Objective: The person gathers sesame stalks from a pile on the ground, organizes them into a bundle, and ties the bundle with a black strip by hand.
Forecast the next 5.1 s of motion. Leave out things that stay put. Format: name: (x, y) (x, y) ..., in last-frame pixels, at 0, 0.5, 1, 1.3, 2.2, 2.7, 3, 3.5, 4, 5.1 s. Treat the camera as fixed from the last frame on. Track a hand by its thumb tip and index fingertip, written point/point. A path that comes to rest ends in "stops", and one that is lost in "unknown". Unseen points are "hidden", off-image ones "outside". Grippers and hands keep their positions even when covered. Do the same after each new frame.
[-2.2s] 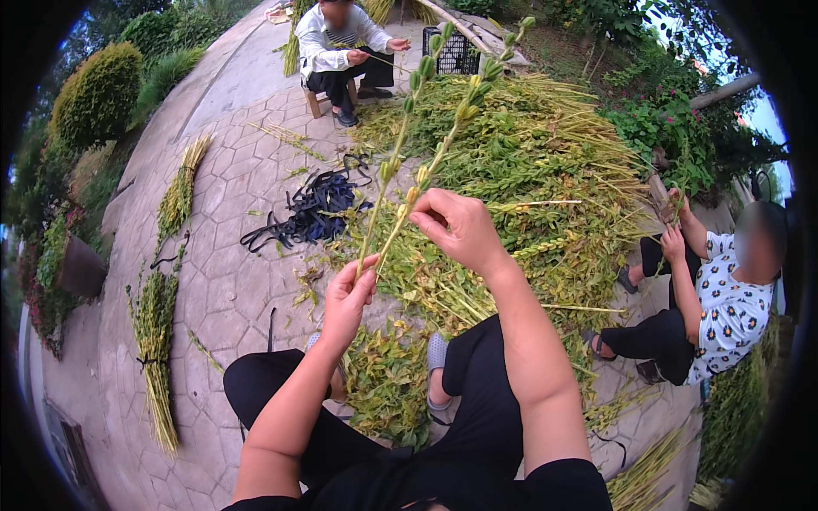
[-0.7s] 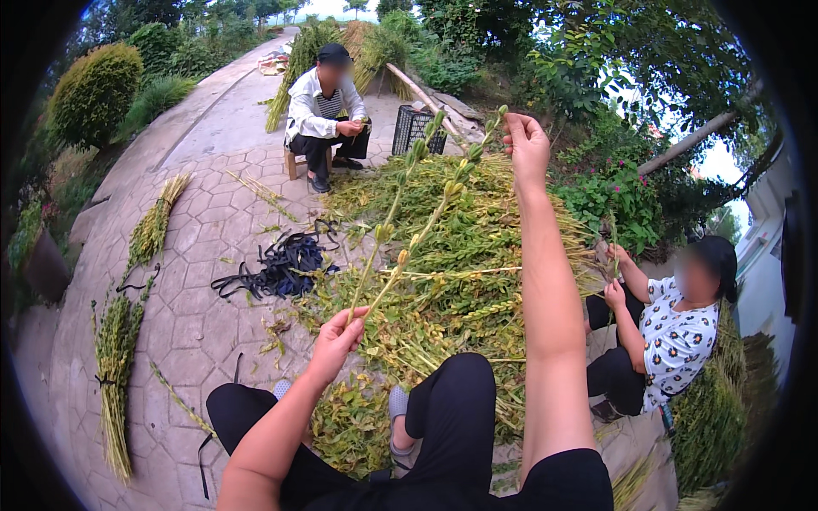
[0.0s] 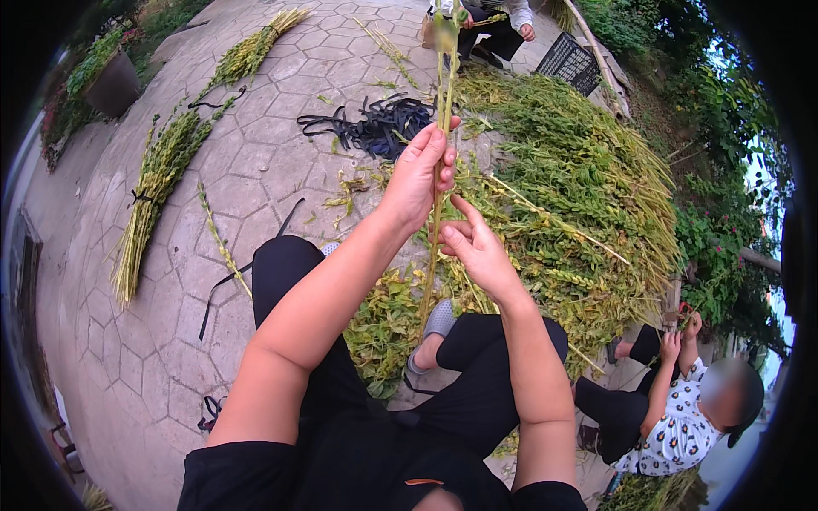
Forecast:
pair of thin sesame stalks: (445, 96) (432, 123) (421, 99) (362, 87) (177, 136) (251, 269) (244, 279) (252, 294) (241, 289) (220, 267)
left hand: (445, 133)/(460, 126) (444, 144)/(462, 145) (445, 139)/(463, 148) (385, 91)/(401, 96) (208, 119)/(221, 114) (271, 301)/(274, 301) (275, 311)/(275, 315) (280, 324)/(273, 329) (269, 333)/(258, 335) (465, 164)/(469, 161)
right hand: (448, 229)/(450, 203) (472, 223)/(453, 223) (468, 198)/(453, 213) (479, 206)/(449, 206) (537, 191)/(506, 194) (505, 199)/(490, 205) (487, 208)/(475, 215) (472, 220)/(462, 227) (483, 217)/(472, 223) (510, 340)/(517, 329)

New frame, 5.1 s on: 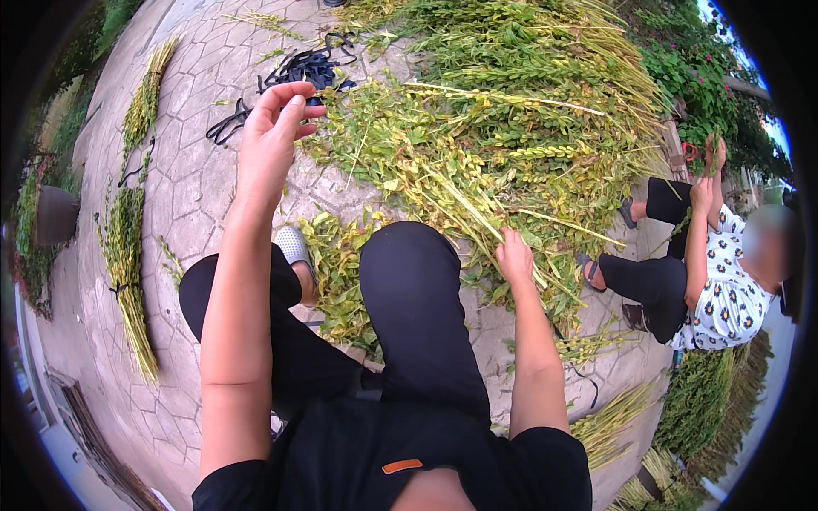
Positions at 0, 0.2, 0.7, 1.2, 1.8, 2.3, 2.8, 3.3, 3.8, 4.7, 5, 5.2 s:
long leafy sesame stalk: (454, 194) (456, 181) (483, 16) outside outside outside outside outside (430, 10) (479, 104) (479, 106) (487, 71)
left hand: (299, 95)/(310, 88) (309, 97)/(317, 89) (419, 110)/(435, 107) (306, 20)/outside (323, 123)/(328, 82) (347, 142)/(365, 112) (328, 133)/(353, 106) (317, 159)/(372, 145) (329, 153)/(379, 147) (371, 177)/(371, 159) (368, 171)/(361, 153) (361, 153)/(362, 148)
right hand: (502, 245)/(505, 231) (514, 247)/(515, 233) (536, 207)/(532, 197) (377, 89)/(366, 84) (335, 41)/(338, 32) unknown

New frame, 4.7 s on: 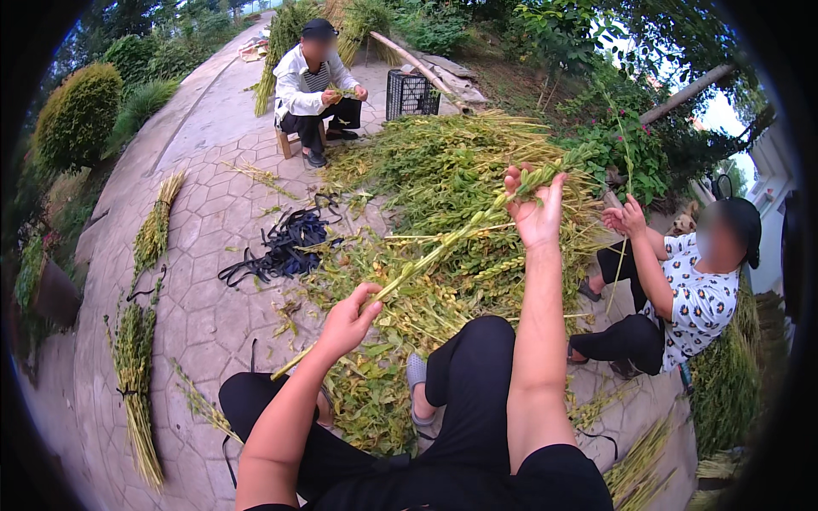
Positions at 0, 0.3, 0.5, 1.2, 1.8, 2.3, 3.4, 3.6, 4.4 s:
long leafy sesame stalk: (441, 247) (443, 247) (446, 220) (458, 229) (452, 224) (452, 223) (132, 232) (153, 385) (236, 440)
left hand: (379, 305)/(377, 294) (377, 301)/(371, 290) (372, 290)/(370, 287) (375, 291)/(373, 285) (371, 288)/(369, 280) (378, 288)/(378, 284) (154, 267)/(167, 261) (164, 394)/(171, 389) (276, 469)/(282, 466)
right hand: (558, 173)/(523, 166) (516, 192)/(494, 195) (489, 198)/(472, 196) (555, 181)/(565, 183) (554, 200)/(561, 201) (513, 200)/(512, 200) (430, 167)/(415, 159) (407, 224)/(394, 221) (395, 245)/(386, 245)

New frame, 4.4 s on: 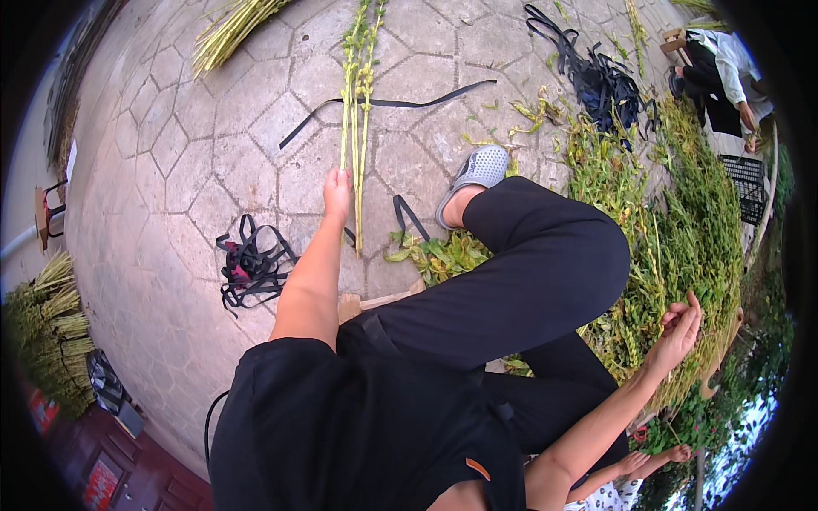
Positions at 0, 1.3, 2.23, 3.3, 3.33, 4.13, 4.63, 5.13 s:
sesame stalk with yellow pods: hidden hidden (567, 308) (773, 332) hidden (742, 310) (751, 272) (748, 271)
left hand: (343, 172)/(349, 175) (665, 419)/(676, 410) (536, 472)/(541, 451) (742, 375)/(752, 350) (754, 371)/(763, 348) (687, 321)/(676, 324) (701, 292)/(695, 296) (695, 287)/(691, 289)
right hand: (694, 310)/(691, 292) (636, 248)/(639, 236) (562, 321)/(564, 323) (713, 370)/(717, 368) (721, 359)/(724, 355) (742, 345)/(737, 333) (726, 341)/(729, 338) (681, 346)/(693, 335)

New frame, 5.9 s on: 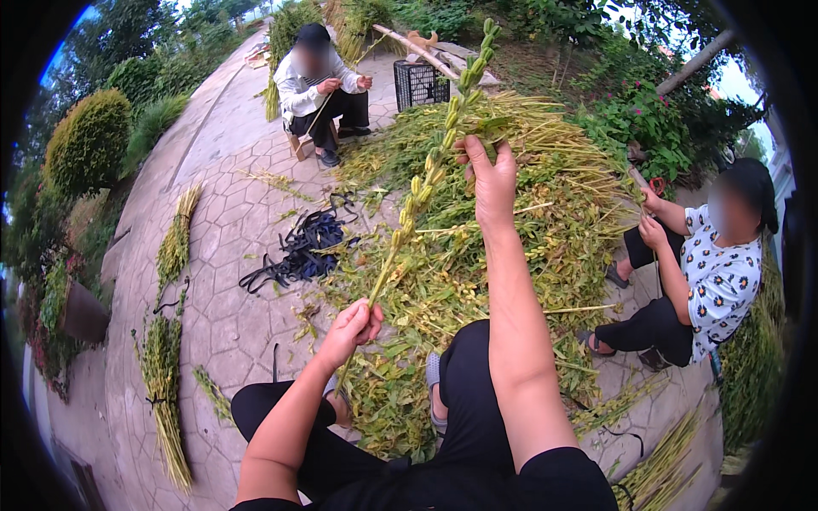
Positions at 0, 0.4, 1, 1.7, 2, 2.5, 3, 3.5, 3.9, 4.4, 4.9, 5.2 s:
sesame stalk with yellow pods: (412, 211) (362, 207) (400, 227) (215, 426) (244, 444) (271, 446) hidden hidden hidden hidden hidden hidden
thick sesame stalk with dense pods: hidden hidden hidden hidden hidden hidden hidden (474, 336) (470, 323) (490, 254) (342, 182) (288, 211)
handful of green and brown leaves: hidden hidden hidden hidden hidden hidden hidden hidden hidden hidden (382, 184) (321, 248)
left hand: (365, 303)/(379, 317) (344, 291)/(362, 301) (376, 271)/(374, 269) (251, 457)/(256, 454) (297, 478)/(301, 475) (328, 480)/(320, 480) (240, 431)/(240, 424) (327, 250)/(340, 242) (350, 262)/(357, 254) (387, 265)/(396, 262) (321, 199)/(329, 179) (279, 232)/(288, 213)
right hand: (471, 137)/(470, 136) (397, 255)/(396, 209) (449, 145)/(438, 145) (446, 231)/(439, 227) (422, 247)/(416, 243) (463, 248)/(456, 243) (527, 318)/(525, 314) (498, 373)/(504, 359) (514, 346)/(516, 325) (566, 343)/(566, 327) (393, 262)/(383, 240) (315, 266)/(323, 210)

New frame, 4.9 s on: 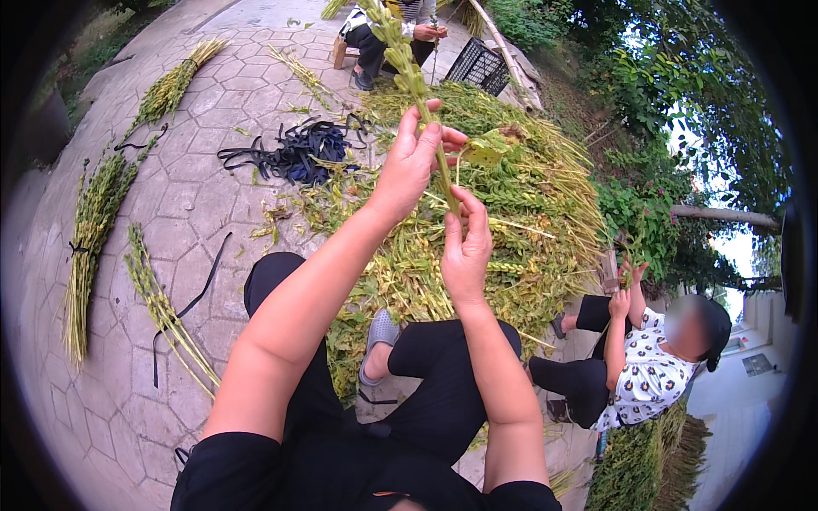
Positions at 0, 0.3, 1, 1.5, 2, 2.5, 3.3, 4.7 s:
thick sesame stalk with dense pods: (426, 115) (354, 107) (361, 94) (391, 135) (373, 145) (399, 149) (434, 178) (403, 175)
handful of green and brown leaves: (492, 147) (402, 165) (490, 129) (402, 178) (379, 218) (497, 149) (519, 148) (449, 182)
left hand: (435, 120)/(442, 107) (365, 122)/(377, 110) (377, 187)/(386, 179) (393, 206)/(391, 191) (367, 225)/(371, 201) (381, 218)/(378, 205) (397, 243)/(395, 220) (395, 198)/(406, 198)
right hand: (449, 217)/(454, 192) (388, 179)/(423, 131) (448, 132)/(481, 93) (423, 181)/(426, 167) (409, 218)/(411, 216) (469, 156)/(493, 142) (511, 141)/(501, 137) (437, 190)/(435, 173)

